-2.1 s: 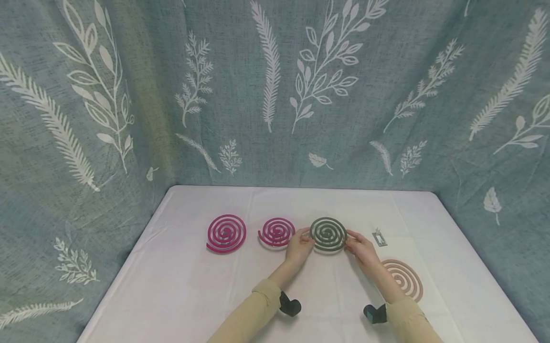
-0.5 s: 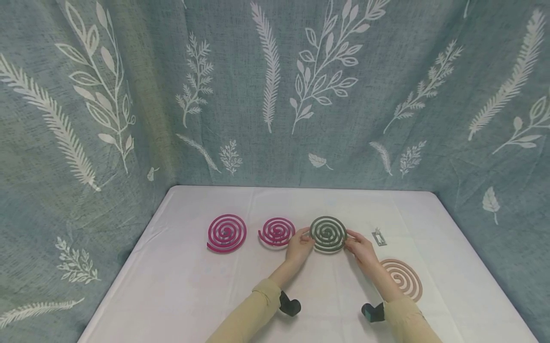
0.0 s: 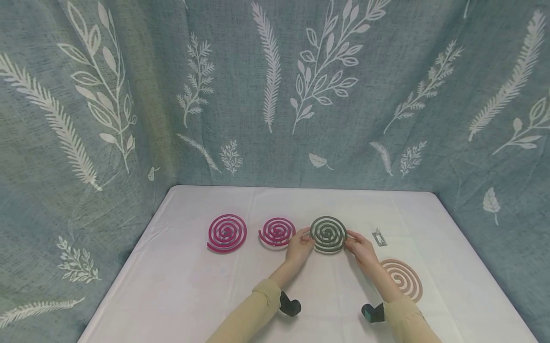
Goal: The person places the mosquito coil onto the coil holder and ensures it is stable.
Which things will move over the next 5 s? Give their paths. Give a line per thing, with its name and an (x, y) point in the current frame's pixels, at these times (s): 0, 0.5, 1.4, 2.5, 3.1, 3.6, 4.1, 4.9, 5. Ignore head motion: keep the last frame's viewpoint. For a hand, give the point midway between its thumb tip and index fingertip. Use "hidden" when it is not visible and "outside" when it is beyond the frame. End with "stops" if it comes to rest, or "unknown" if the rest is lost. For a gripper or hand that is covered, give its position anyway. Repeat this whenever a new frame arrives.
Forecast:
left hand: (300, 233) (300, 233) (300, 234) (300, 234) (301, 234) (300, 235) (298, 236) (310, 233) (312, 234)

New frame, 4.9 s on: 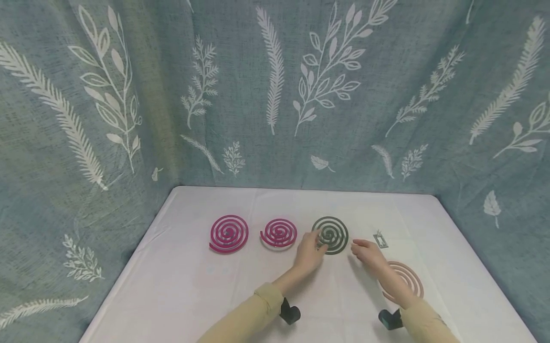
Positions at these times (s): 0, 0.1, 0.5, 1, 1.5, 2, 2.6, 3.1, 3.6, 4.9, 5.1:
tan mosquito coil: (400, 283) (400, 283) (400, 283) (400, 283) (400, 283) (400, 283) (400, 283) (398, 282) (397, 280) (381, 247) (381, 244)
left hand: (312, 235) (314, 235) (324, 244) (336, 252) (349, 264) (354, 275) (359, 279) (363, 281) (364, 276) (352, 242) (351, 241)
right hand: (340, 242) (341, 243) (346, 245) (360, 246) (381, 249) (398, 260) (397, 265) (394, 266) (395, 266) (384, 241) (384, 239)

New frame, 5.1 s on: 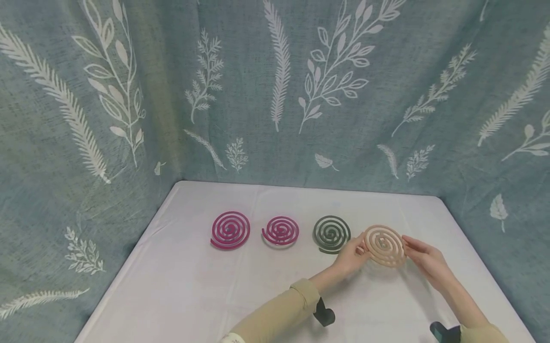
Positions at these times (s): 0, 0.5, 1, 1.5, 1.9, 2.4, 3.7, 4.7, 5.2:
tan mosquito coil: (384, 245) (383, 238) (382, 236) (382, 232) stops

